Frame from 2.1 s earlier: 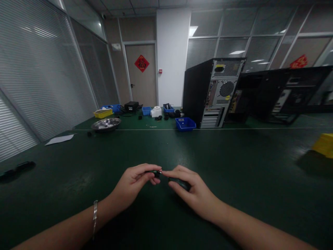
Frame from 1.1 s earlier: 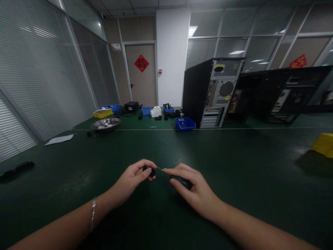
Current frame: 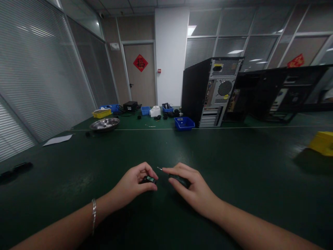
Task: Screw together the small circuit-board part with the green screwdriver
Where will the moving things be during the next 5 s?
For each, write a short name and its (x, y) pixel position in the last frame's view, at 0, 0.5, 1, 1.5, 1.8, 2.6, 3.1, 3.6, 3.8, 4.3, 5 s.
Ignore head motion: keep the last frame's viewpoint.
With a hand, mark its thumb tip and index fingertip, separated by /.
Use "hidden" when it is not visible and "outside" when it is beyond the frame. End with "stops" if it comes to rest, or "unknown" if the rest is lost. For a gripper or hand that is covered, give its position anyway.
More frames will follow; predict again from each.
green-handled screwdriver: (176, 179) (177, 179) (177, 179) (172, 187) (170, 190) (173, 181) (172, 187) (171, 189) (169, 190) (173, 185) (172, 187)
small black circuit-board part: (149, 179) (151, 174) (155, 185) (158, 185) (159, 188) (160, 183) (160, 190) (160, 182) (159, 182) (153, 170) (118, 146)
left hand: (157, 187)/(155, 178) (155, 183)/(158, 167) (160, 196)/(165, 180) (157, 192)/(163, 179) (160, 201)/(164, 183) (160, 196)/(166, 181) (164, 204)/(169, 181) (162, 190)/(163, 171) (164, 192)/(165, 177) (154, 172)/(157, 163) (116, 147)/(120, 141)
right hand: (171, 180)/(163, 170) (172, 180)/(162, 171) (172, 180)/(162, 170) (169, 194)/(162, 186) (168, 198)/(165, 192) (168, 187)/(166, 181) (166, 195)/(165, 186) (167, 194)/(163, 186) (167, 196)/(162, 187) (167, 192)/(162, 178) (167, 196)/(162, 186)

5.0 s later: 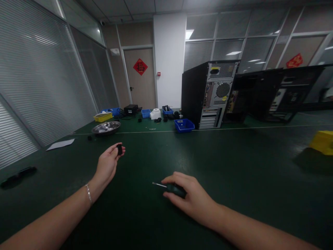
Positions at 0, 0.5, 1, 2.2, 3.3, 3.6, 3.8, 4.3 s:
green-handled screwdriver: (172, 188) (175, 180) stops
small black circuit-board part: (120, 149) (149, 167) (155, 175) (154, 174) (151, 170) (154, 170) (155, 171) (154, 173)
left hand: (118, 150)/(122, 144) (148, 165)/(153, 162) (154, 172)/(160, 171) (156, 177)/(161, 172) (155, 175)/(153, 167) (154, 173)/(158, 166) (154, 173)/(160, 169) (154, 173)/(161, 169)
right hand: (168, 197)/(162, 187) (170, 185)/(165, 172) (169, 185)/(160, 174) stops

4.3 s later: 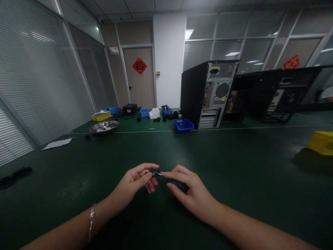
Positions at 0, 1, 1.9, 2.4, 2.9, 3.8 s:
small black circuit-board part: (153, 174) (153, 174) (149, 169) (101, 145) (113, 147) (148, 162)
left hand: (153, 173)/(160, 169) (153, 175)/(160, 172) (152, 174)/(154, 169) (106, 149)/(107, 146) (116, 152)/(117, 146) (146, 165)/(150, 158)
right hand: (171, 185)/(161, 173) (170, 188)/(160, 176) (169, 186)/(159, 175) (170, 189)/(161, 177) (171, 193)/(161, 178) (170, 190)/(161, 179)

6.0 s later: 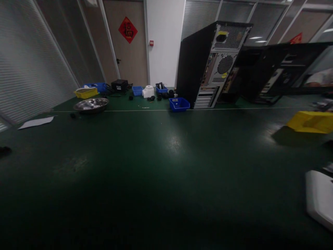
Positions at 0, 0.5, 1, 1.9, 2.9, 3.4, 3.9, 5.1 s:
green-handled screwdriver: hidden hidden (190, 133) (168, 152) (169, 155) stops
small black circuit-board part: hidden hidden (99, 99) (148, 148) (149, 151) (150, 152) (150, 151) (143, 148)

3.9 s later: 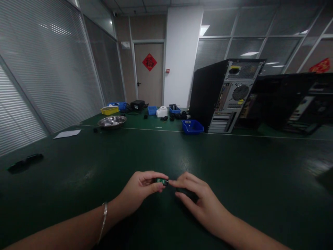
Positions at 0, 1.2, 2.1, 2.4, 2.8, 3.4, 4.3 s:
small black circuit-board part: (162, 182) (155, 177) (161, 182) (160, 182) (160, 182) (163, 186) (167, 205)
left hand: (166, 186)/(169, 179) (159, 182)/(157, 173) (166, 190)/(167, 177) (164, 186)/(171, 177) (164, 187)/(168, 181) (166, 189)/(166, 183) (176, 233)/(175, 197)

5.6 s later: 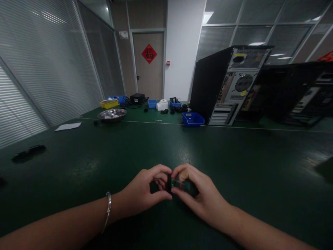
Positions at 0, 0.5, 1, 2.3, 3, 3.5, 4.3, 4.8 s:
green-handled screwdriver: (187, 187) (186, 187) (185, 189) (186, 176) (183, 179) stops
small black circuit-board part: (170, 183) (170, 182) (170, 178) (147, 149) (164, 173) (163, 168) (162, 170) (162, 172)
left hand: (173, 201)/(174, 179) (175, 200)/(172, 179) (173, 185)/(171, 168) (147, 146)/(153, 149) (165, 179)/(170, 169) (161, 168)/(166, 166) (162, 173)/(168, 168) (161, 174)/(167, 170)
right hand: (175, 190)/(179, 187) (176, 190)/(179, 190) (175, 193)/(177, 193) (179, 180)/(177, 176) (178, 181)/(168, 169) (178, 182)/(169, 170) stops

